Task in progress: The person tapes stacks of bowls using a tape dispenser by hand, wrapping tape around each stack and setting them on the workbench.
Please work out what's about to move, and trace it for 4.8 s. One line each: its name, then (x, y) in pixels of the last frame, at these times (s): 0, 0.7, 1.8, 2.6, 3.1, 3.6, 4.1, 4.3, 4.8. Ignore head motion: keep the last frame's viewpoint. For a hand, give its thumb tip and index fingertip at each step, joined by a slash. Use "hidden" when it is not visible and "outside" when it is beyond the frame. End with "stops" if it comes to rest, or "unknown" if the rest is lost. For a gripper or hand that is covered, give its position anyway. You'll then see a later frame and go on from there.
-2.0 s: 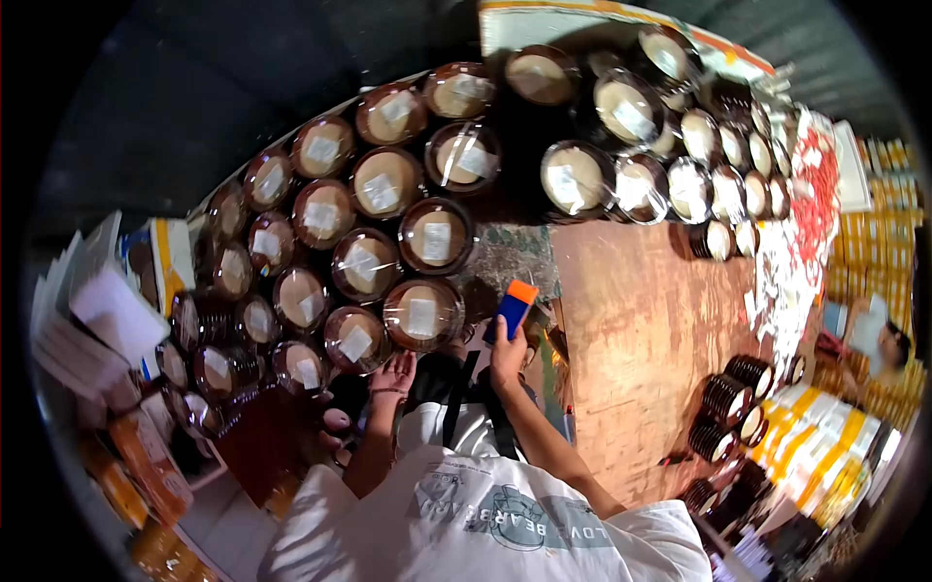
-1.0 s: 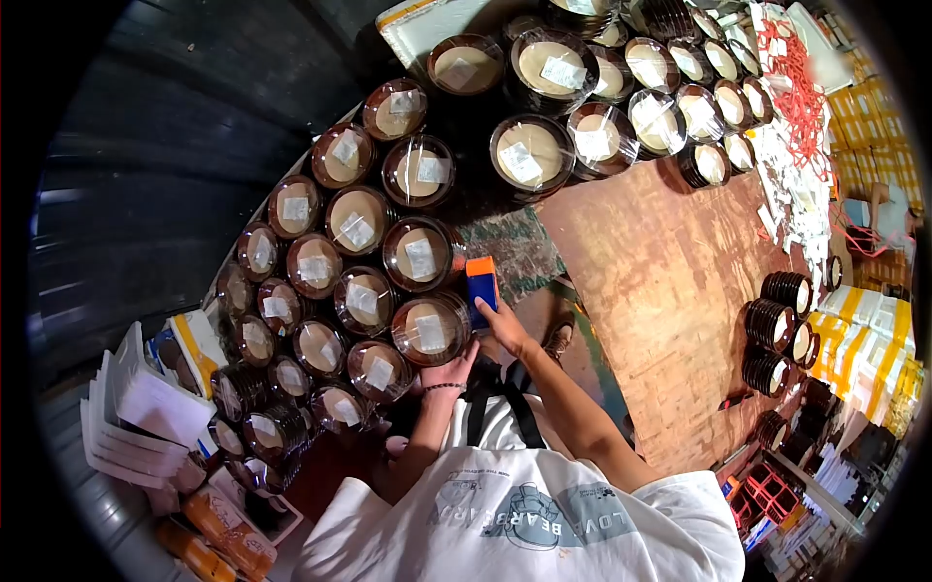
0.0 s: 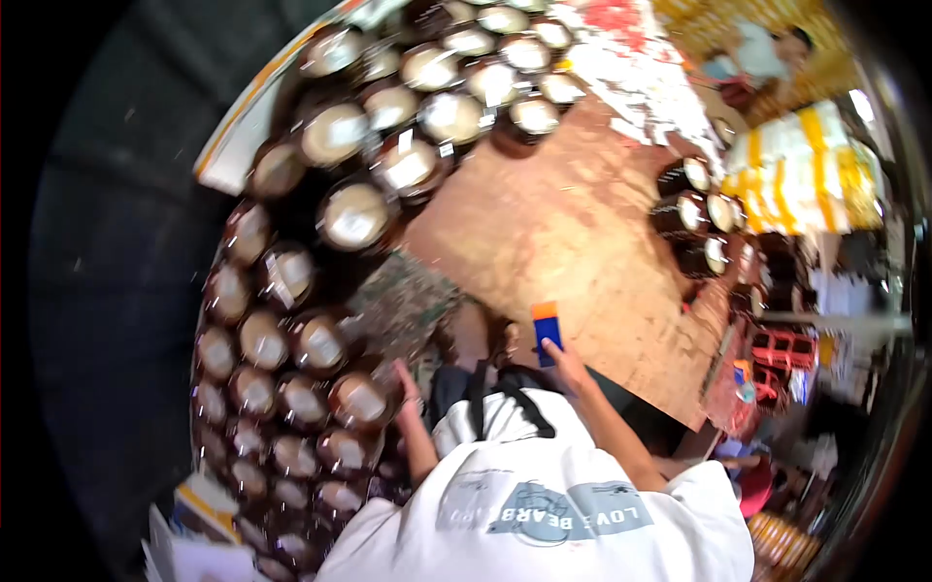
blue and orange tape dispenser: (548, 332) (631, 356) (665, 259) (614, 283) (629, 273) (703, 278) (716, 318) (713, 326) (716, 327)
stack of brown bowls with a white label: (680, 215) (680, 215) (669, 224) (590, 266) (584, 275) (595, 264) stops
left hand: (384, 387)/(387, 368) (425, 360)/(435, 347) (661, 196)/(664, 205) (569, 242)/(574, 243) (555, 250)/(555, 247) (713, 214)/(696, 226) (725, 271)/(724, 254) (722, 275)/(739, 261) (734, 300)/(745, 273)
right hand: (544, 339)/(538, 338) (632, 349)/(620, 349) (672, 255)/(664, 246) (617, 280)/(609, 279) (630, 274)/(623, 275) (708, 304)/(700, 275) (715, 328)/(716, 313) (717, 334)/(723, 324) (721, 337)/(723, 324)

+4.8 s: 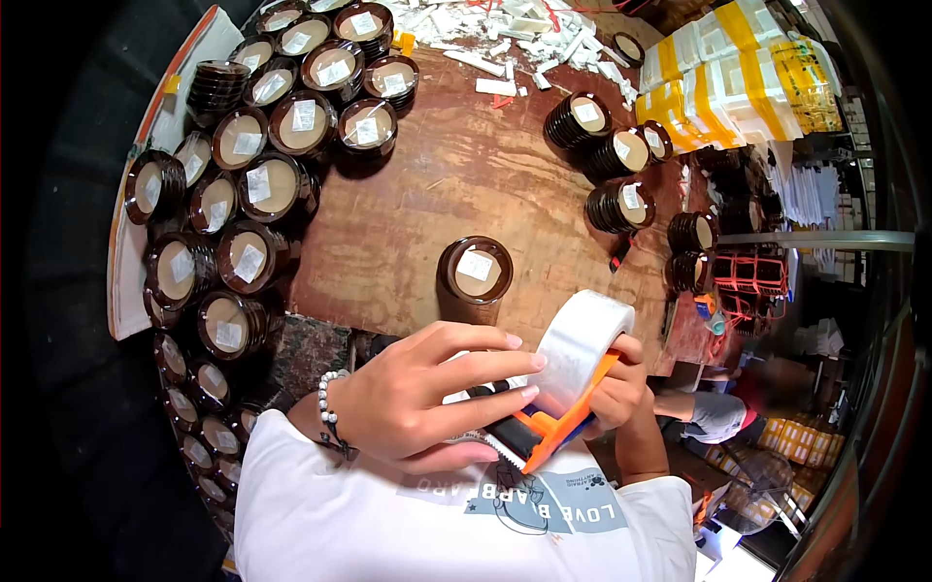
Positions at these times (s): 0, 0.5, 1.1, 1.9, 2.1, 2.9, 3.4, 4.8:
blue and orange tape dispenser: (565, 387) (552, 360) (545, 365) (535, 281) (461, 259) (461, 244) (476, 252) (605, 295)
left hand: (497, 443)/(527, 392) (493, 398)/(503, 366) (388, 292)/(389, 300) (387, 237)/(392, 245) (402, 252)/(407, 259) (433, 265)/(431, 261) (432, 254)/(443, 247) (463, 270)/(438, 251)
right hand: (573, 400)/(575, 382) (567, 395)/(570, 366) (566, 395)/(554, 359) (548, 292)/(561, 288) (464, 259)/(497, 261) (456, 237)/(492, 252) (475, 251)/(515, 264) (616, 293)/(616, 298)

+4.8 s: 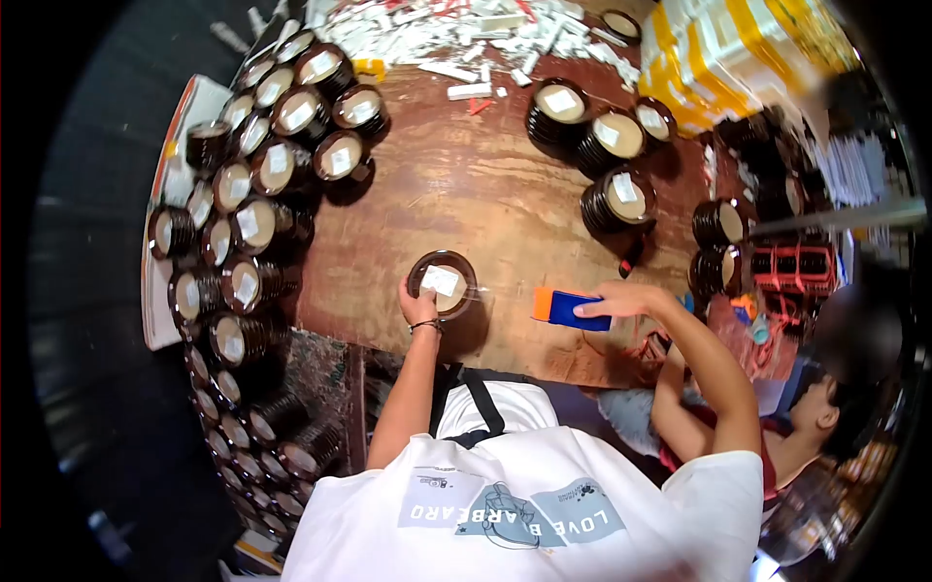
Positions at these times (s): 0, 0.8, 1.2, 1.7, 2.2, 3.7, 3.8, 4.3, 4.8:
blue and orange tape dispenser: (572, 308) (521, 295) (499, 294) (586, 296) (528, 295) (501, 241) (497, 242) (495, 243) (514, 247)
left hand: (433, 286)/(409, 269) (434, 288)/(419, 273) (433, 289)/(418, 273) (434, 289)/(421, 274) (432, 289)/(418, 275) (410, 244)/(429, 239) (412, 244)/(437, 241) (425, 252)/(441, 251) (377, 251)/(381, 244)
right hand: (579, 306)/(592, 310) (520, 291)/(533, 292) (499, 284)/(509, 291) (592, 301)/(600, 299) (524, 292)/(536, 294) (491, 245)/(511, 245) (486, 247)/(505, 245) (481, 249)/(501, 241) (510, 258)/(523, 249)

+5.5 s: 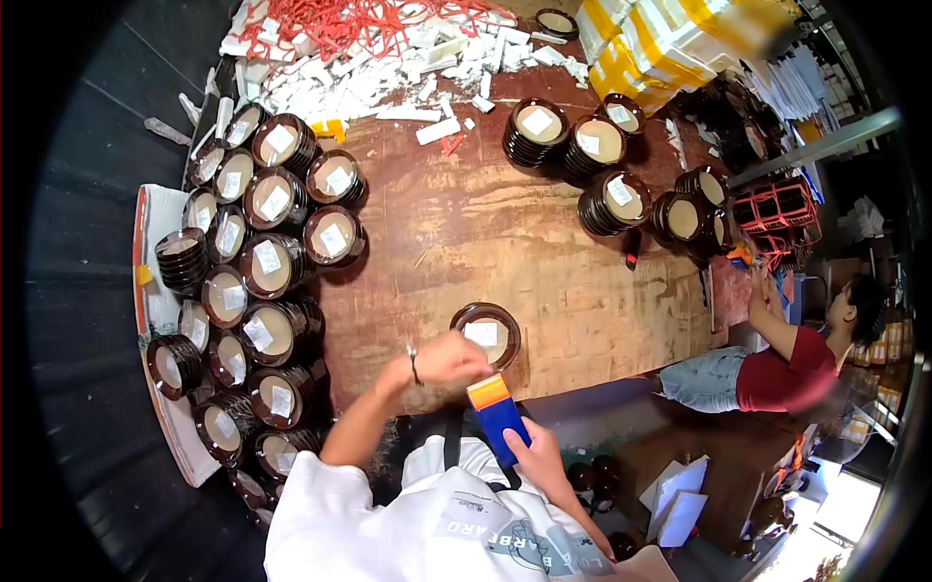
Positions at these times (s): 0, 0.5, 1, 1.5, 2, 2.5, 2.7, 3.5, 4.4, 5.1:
blue and orange tape dispenser: (499, 419) (505, 366) (492, 333) (498, 358) (505, 374) (520, 401) (514, 408) (494, 309) (487, 342) (501, 337)
stack of brown bowls with a white label: (485, 336) (485, 336) (485, 336) (485, 336) (484, 337) (487, 339) (488, 339) (465, 281) (478, 266) (478, 242)
left hand: (485, 359)/(478, 361) (463, 261)/(456, 265) (468, 297)/(461, 299) (464, 290)/(458, 288) (455, 285)/(474, 292) (457, 319)/(453, 307) (455, 315)/(452, 304) (430, 261)/(421, 254) (455, 253)/(449, 233) (457, 214)/(445, 214)
right hand: (507, 429)/(507, 421) (517, 367)/(504, 380) (504, 320)/(498, 352) (511, 347)/(500, 374) (525, 364)/(505, 381) (525, 397)/(518, 413) (519, 412)/(514, 420) (501, 299)/(494, 318) (495, 345)/(490, 348) (512, 335)/(499, 339)

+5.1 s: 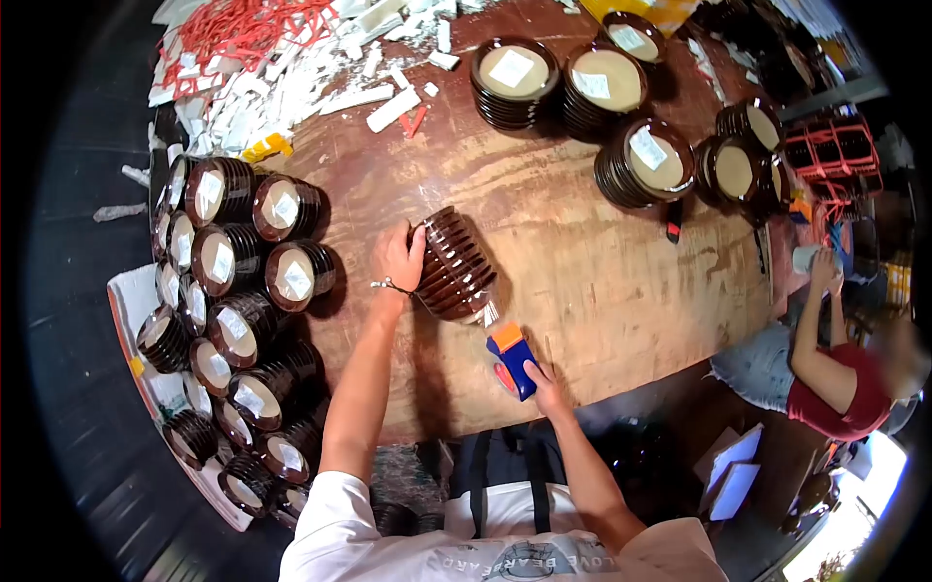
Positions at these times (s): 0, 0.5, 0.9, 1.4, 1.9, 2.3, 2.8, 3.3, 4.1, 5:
blue and orange tape dispenser: (513, 361) (542, 305) (554, 309) (557, 330) (552, 375) (540, 357) (431, 290) (497, 293) (489, 250) (469, 290)
stack of brown bowls with a white label: (450, 266) (491, 274) (574, 318) (572, 319) (546, 311) (523, 303) (361, 276) (412, 252) (395, 226) (406, 212)
left hand: (422, 225)/(409, 226) (428, 227)/(413, 218) (482, 308)/(499, 268) (492, 316)/(500, 250) (488, 277)/(444, 263) (425, 260)/(463, 254) (346, 267)/(364, 251) (366, 232)/(348, 215) (331, 209)/(332, 211) (346, 202)/(345, 211)
right hand: (525, 359)/(511, 362) (567, 297)/(557, 302) (568, 282)/(564, 295) (578, 308)/(562, 321) (576, 363)/(550, 365) (555, 359)/(542, 370) (434, 283)/(450, 287) (510, 293)/(505, 287) (488, 245)/(508, 250) (445, 299)/(455, 300)

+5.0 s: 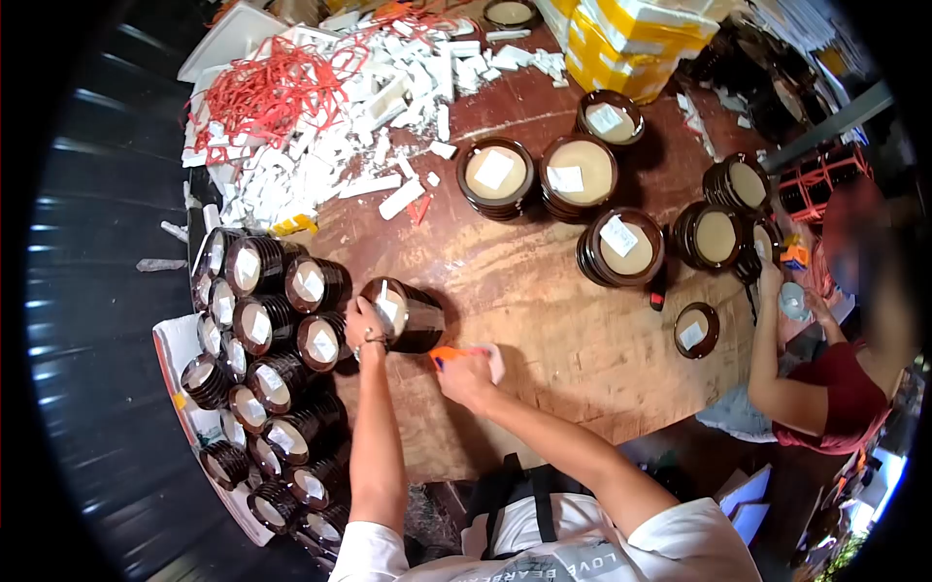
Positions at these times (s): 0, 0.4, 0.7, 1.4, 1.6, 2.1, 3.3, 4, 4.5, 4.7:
blue and orange tape dispenser: (466, 361) (484, 302) (443, 278) (473, 255) (477, 281) (436, 440) (392, 456) (458, 442) (435, 466) (434, 465)
stack of brown bowls with a white label: (402, 316) (410, 332) (402, 335) (435, 326) (461, 361) (460, 507) (423, 508) (387, 523) stops
left hand: (362, 291)/(361, 296) (372, 316)/(373, 320) (352, 323)/(375, 296) (377, 318)/(393, 306) (393, 373)/(407, 355) (407, 536)/(409, 514) (420, 541)/(407, 523) (398, 542)/(386, 534) (403, 536)/(392, 523) (408, 529)/(401, 516)
right hand: (446, 369)/(454, 369) (471, 311)/(493, 310) (429, 294)/(445, 287) (466, 279)/(464, 277) (478, 316)/(480, 312) (436, 448)/(440, 440) (391, 465)/(399, 449) (454, 455)/(466, 432) (434, 471)/(442, 466) (433, 469)/(443, 467)

